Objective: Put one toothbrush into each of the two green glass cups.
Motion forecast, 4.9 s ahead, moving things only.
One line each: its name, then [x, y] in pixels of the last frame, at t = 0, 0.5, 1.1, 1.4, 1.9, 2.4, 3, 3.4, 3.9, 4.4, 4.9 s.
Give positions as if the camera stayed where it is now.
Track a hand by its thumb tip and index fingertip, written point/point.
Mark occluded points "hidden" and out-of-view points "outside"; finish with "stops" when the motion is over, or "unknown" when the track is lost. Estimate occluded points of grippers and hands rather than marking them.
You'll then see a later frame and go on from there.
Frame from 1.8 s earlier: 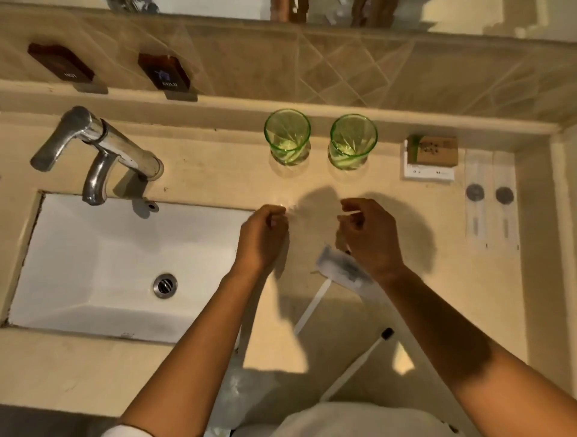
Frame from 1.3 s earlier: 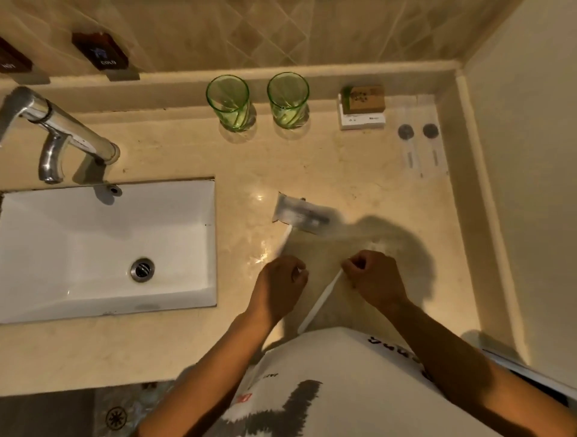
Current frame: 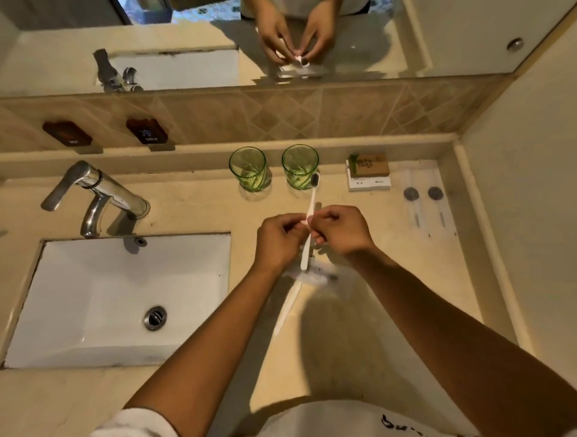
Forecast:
white toothbrush with black bristles: [309, 222] [306, 131] [310, 133] [311, 141] [310, 144] [313, 147] [315, 149] [317, 145] stops
white toothbrush with black bristles: [295, 290] [295, 290] [295, 290] [295, 290] [295, 290] [295, 290] [295, 290] [295, 290] [296, 291] [299, 275] [295, 233]
left hand: [302, 228]/[307, 220] [301, 144]/[304, 141] [305, 143]/[309, 141] [295, 152]/[292, 143] [285, 223]/[288, 211] stops
right hand: [312, 218]/[310, 224] [308, 139]/[311, 137] [315, 131]/[313, 137] [315, 142]/[314, 150] [316, 143]/[311, 148] [320, 145]/[319, 152] [324, 150]/[322, 160] [314, 254]/[312, 259] [287, 292]/[292, 313] [298, 277]/[289, 280] [293, 232]/[285, 231]

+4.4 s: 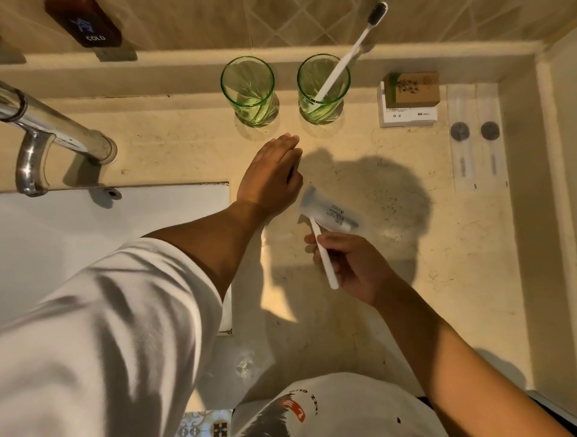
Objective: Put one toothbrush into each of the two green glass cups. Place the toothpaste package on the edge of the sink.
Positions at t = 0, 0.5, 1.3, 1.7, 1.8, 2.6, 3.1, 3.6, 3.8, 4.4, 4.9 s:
white toothbrush with black bristles: [318, 236] [318, 186] [273, 33] [260, 50] [260, 51] [264, 62] [268, 65] stops
toothpaste in translucent packet: [334, 214] [334, 214] [334, 214] [334, 214] [334, 214] [334, 214] [334, 214] [334, 214] [334, 214] [345, 198] [366, 160]
right hand: [318, 240]/[307, 244] [319, 187]/[305, 184] [269, 34]/[261, 53] [257, 44]/[258, 56] [257, 40]/[259, 58] [266, 42]/[266, 71] [270, 46]/[268, 74] [267, 47]/[269, 77] [309, 45]/[301, 59] [334, 213]/[355, 202] [352, 162]/[372, 157]

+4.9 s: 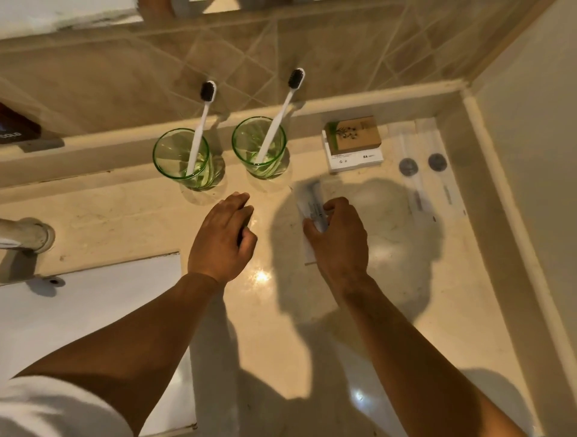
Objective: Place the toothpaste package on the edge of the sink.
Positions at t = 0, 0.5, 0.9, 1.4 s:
toothpaste in translucent packet: [314, 216] [307, 186] [304, 177] [303, 166]
right hand: [304, 214]/[325, 206] [303, 199]/[317, 182] [307, 199]/[309, 179] [307, 193]/[311, 171]

